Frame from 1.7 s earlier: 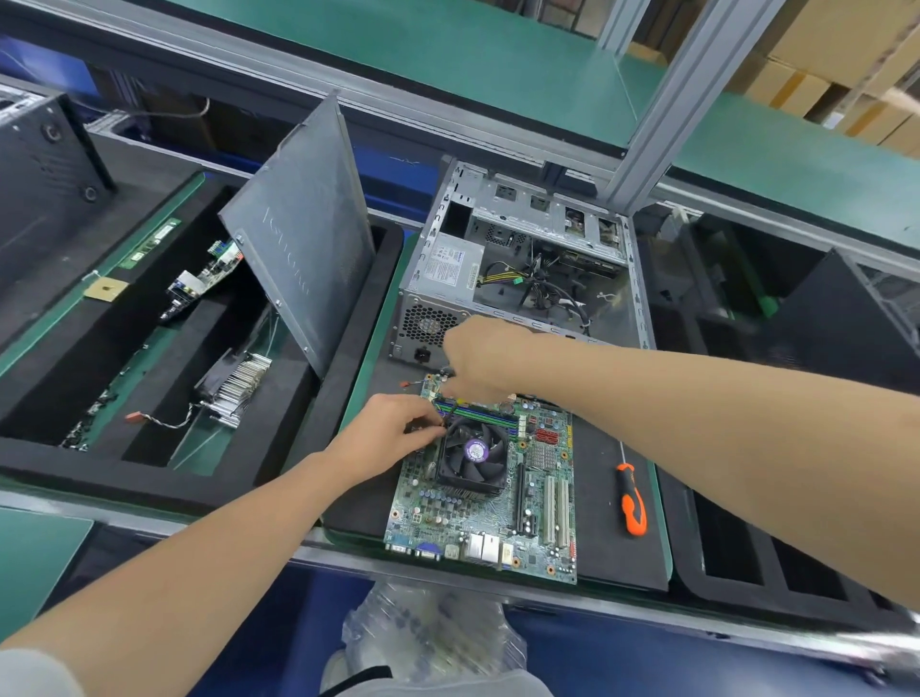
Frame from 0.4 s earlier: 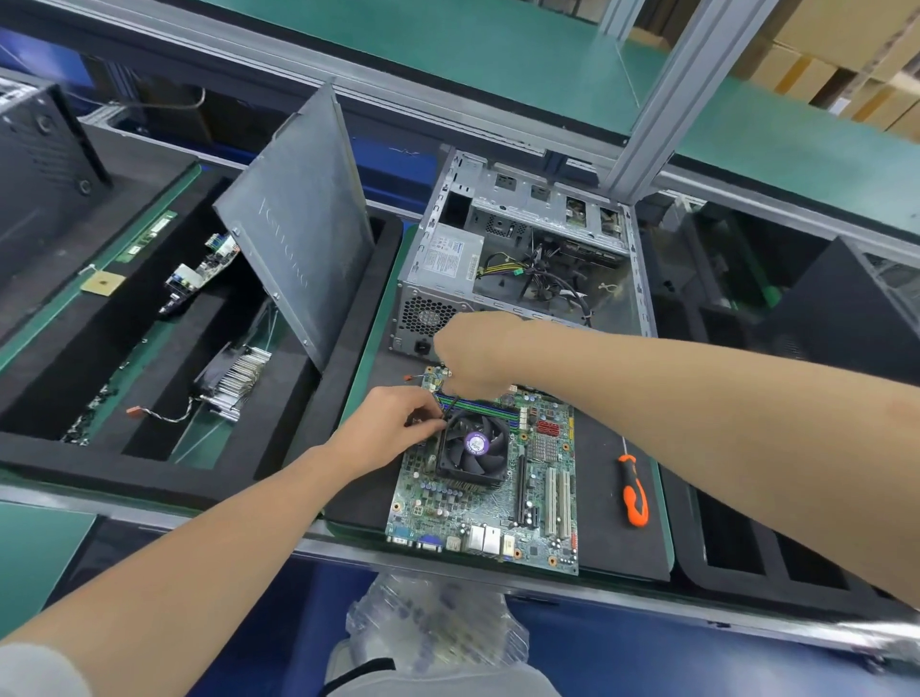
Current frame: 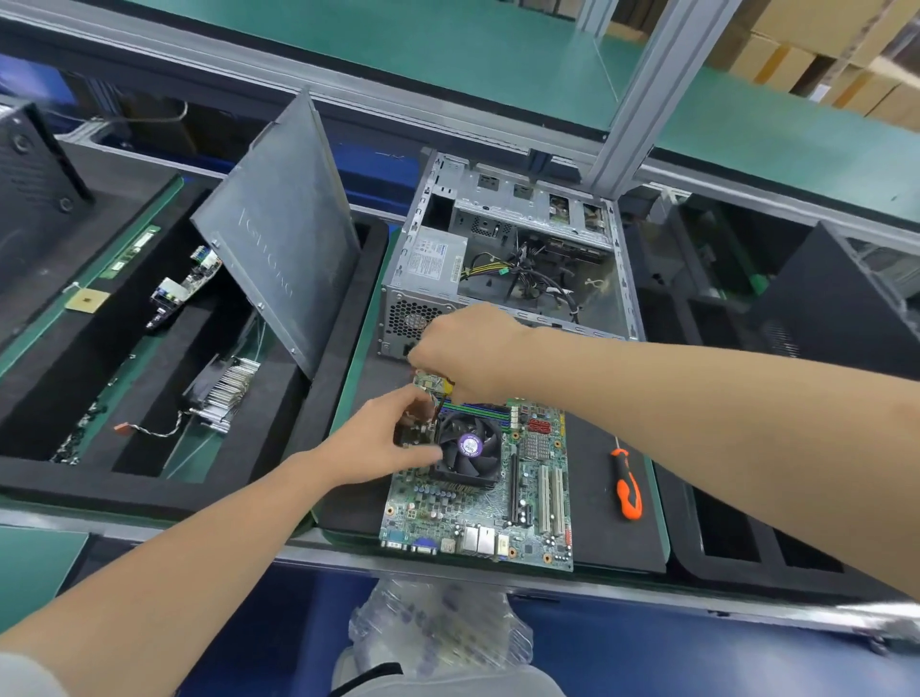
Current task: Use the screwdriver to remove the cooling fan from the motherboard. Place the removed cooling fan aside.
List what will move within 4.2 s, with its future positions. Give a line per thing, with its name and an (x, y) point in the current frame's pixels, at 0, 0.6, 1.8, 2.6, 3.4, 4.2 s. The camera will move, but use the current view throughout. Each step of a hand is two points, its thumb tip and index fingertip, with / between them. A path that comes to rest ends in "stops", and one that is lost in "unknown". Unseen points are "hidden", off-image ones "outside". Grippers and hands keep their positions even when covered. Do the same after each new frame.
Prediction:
black cooling fan with heatsink: (469, 448) (482, 432) (849, 403) (804, 522) (793, 521) hidden
yellow-handled screwdriver: (447, 387) (513, 358) (901, 382) hidden hidden (643, 453)
left hand: (442, 453)/(437, 413) (475, 471)/(457, 403) (867, 382)/(830, 389) (826, 518)/(746, 446) (796, 517)/(726, 436) (579, 438)/(588, 428)
right hand: (455, 370)/(441, 363) (528, 358)/(535, 364) (863, 454)/(836, 349) (825, 566)/(787, 488) (782, 547)/(767, 489) (624, 429)/(631, 433)

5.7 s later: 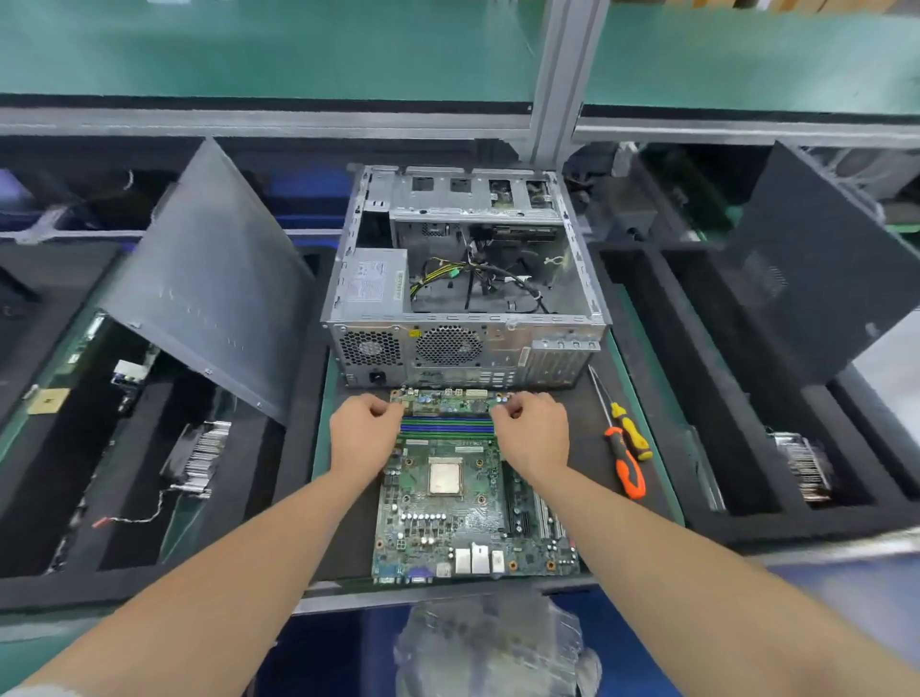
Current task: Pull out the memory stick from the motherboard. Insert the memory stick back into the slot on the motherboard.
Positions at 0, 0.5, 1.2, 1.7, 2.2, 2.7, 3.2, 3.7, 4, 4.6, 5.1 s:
green memory stick: (447, 420) (444, 417) (447, 416) (437, 410) (562, 287) (675, 281) (618, 316) (624, 311) (622, 320) stops
left hand: (393, 407)/(393, 427) (392, 410)/(381, 435) (386, 404)/(394, 408) (416, 395)/(417, 396) (559, 272)/(567, 238) (673, 291)/(683, 266) (626, 332)/(624, 315) (641, 325)/(645, 303) (622, 373)/(645, 366) (405, 422)/(386, 418) (397, 424)/(398, 426)
right hand: (501, 406)/(502, 422) (502, 408)/(503, 432) (512, 411)/(510, 418) (451, 396)/(455, 392) (566, 318)/(572, 316) (685, 299)/(677, 295) (630, 328)/(631, 319) (637, 319)/(636, 318) (610, 365)/(615, 370) (486, 417)/(503, 412) (492, 413)/(495, 415)

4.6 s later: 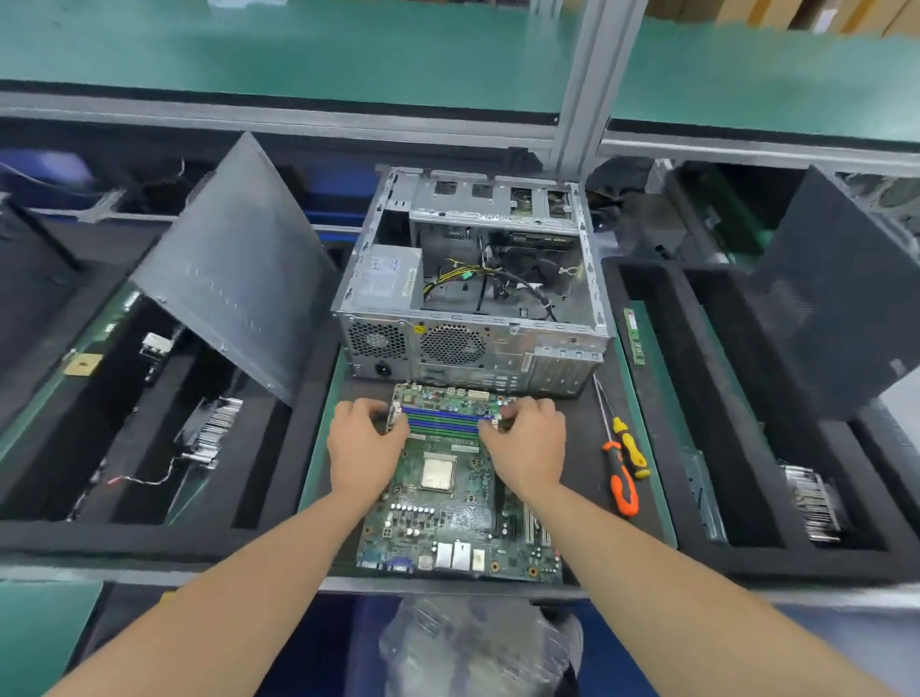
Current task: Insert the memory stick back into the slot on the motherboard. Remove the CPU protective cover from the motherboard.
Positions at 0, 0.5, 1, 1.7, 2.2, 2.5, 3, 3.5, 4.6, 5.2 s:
small square CPU chip: (437, 471) (437, 471) (437, 471) (437, 471) (437, 471) (437, 471) (437, 471) (437, 471) (548, 407) (675, 383)
left hand: (404, 415)/(387, 410) (396, 417)/(396, 419) (407, 439)/(398, 405) (414, 470)/(416, 439) (419, 473)/(416, 459) (453, 467)/(415, 452) (456, 462)/(415, 458) (454, 460)/(411, 468) (546, 377)/(538, 422) (662, 366)/(660, 384)
right hand: (484, 419)/(501, 416) (490, 416)/(494, 418) (492, 450)/(503, 435) (441, 493)/(460, 458) (458, 446)/(477, 462) (460, 428)/(477, 443) (460, 425)/(481, 448) (460, 426)/(478, 446) (532, 437)/(542, 385) (673, 402)/(673, 372)

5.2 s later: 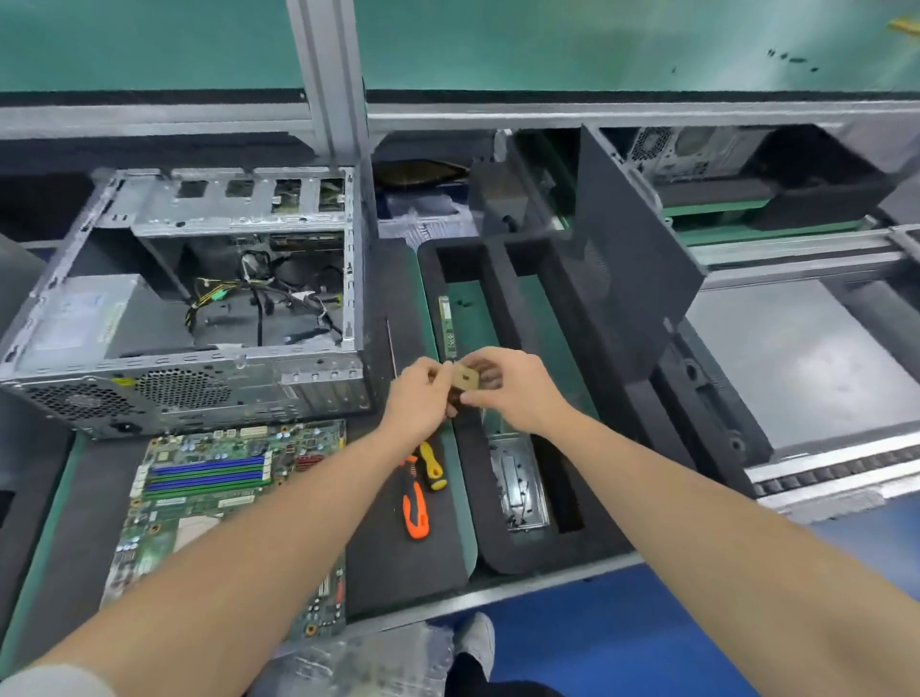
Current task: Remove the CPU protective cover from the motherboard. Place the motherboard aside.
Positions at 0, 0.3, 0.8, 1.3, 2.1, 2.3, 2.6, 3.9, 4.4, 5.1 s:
green motherboard: (230, 529) (230, 529) (230, 529) (230, 529) (230, 529) (230, 529) (230, 529) (210, 551) (218, 592) (509, 470)
left hand: (447, 363)/(451, 382) (440, 370)/(447, 372) (435, 374)/(443, 366) (388, 411)/(405, 408) (179, 506)/(189, 463) (176, 508)/(187, 462) (176, 508)/(187, 465) (144, 512)/(98, 497) (86, 561)/(74, 567) (404, 455)/(398, 454)
right hand: (462, 400)/(464, 365) (463, 395)/(458, 362) (459, 396)/(454, 363) (420, 403)/(414, 394) (198, 526)/(223, 540) (196, 560)/(222, 542) (208, 566)/(226, 542) (192, 660)/(192, 632) (298, 548)/(333, 506) (583, 471)/(605, 413)

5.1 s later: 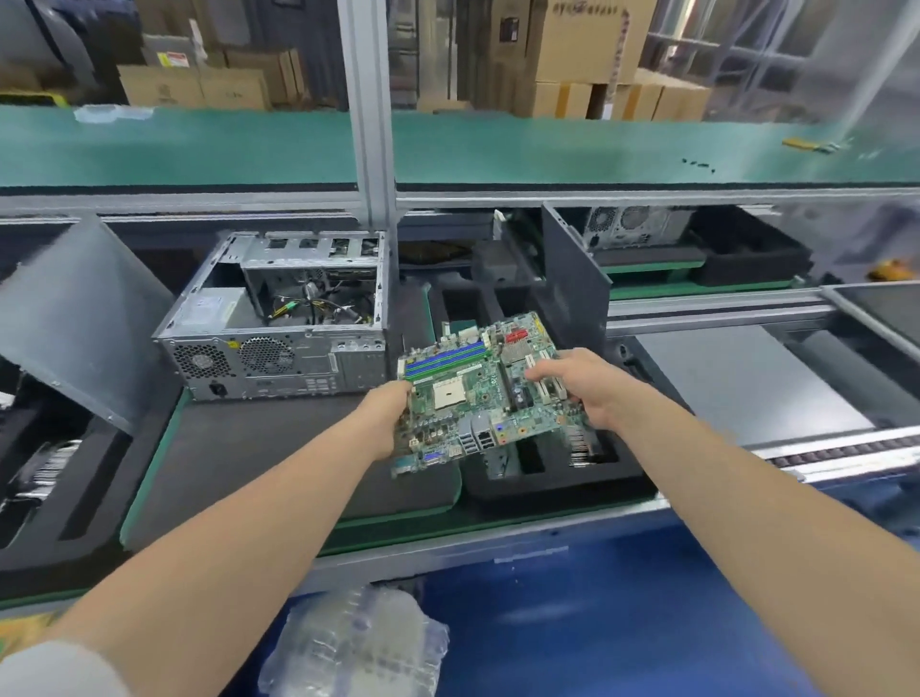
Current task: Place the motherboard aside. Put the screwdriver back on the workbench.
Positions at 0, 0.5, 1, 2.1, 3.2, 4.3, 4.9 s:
yellow-handled screwdriver: (428, 413) (428, 413) (428, 413) (428, 413) (425, 414) outside outside
long orange-handled screwdriver: (410, 421) (410, 421) (410, 421) (410, 421) (413, 426) outside outside
green motherboard: (477, 392) (526, 303) (507, 296) (494, 333) (479, 333) stops
left hand: (409, 388)/(406, 398) (493, 314)/(497, 299) (482, 290)/(505, 258) (489, 331)/(510, 304) (415, 426)/(413, 437) outside/(12, 696) outside
right hand: (517, 375)/(541, 360) (541, 271)/(565, 250) (516, 272)/(530, 261) (510, 316)/(525, 303) (424, 425)/(428, 414) outside outside

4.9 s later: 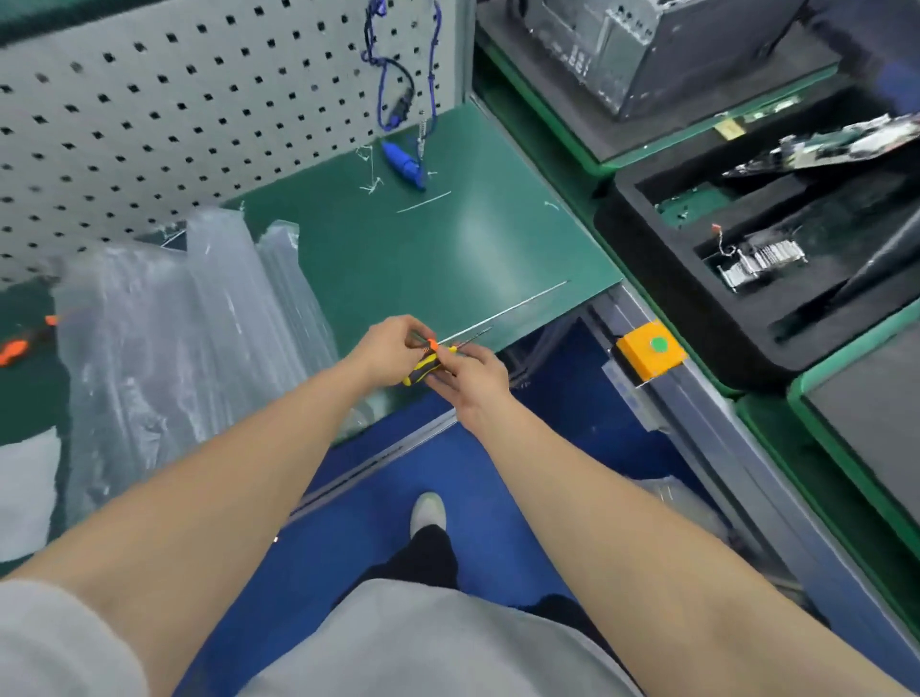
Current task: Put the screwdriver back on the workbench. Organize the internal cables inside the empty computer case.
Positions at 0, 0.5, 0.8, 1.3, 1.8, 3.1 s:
yellow-handled screwdriver: (436, 361) (409, 334) (416, 331) (465, 326) hidden hidden
long orange-handled screwdriver: (434, 345) (394, 312) (397, 312) (415, 330) hidden hidden
left hand: (430, 350)/(432, 340) (387, 330)/(399, 317) (400, 328)/(411, 311) (564, 320)/(580, 313) outside outside
right hand: (436, 359)/(450, 352) (400, 324)/(416, 343) (405, 325)/(420, 347) (588, 330)/(586, 341) outside outside

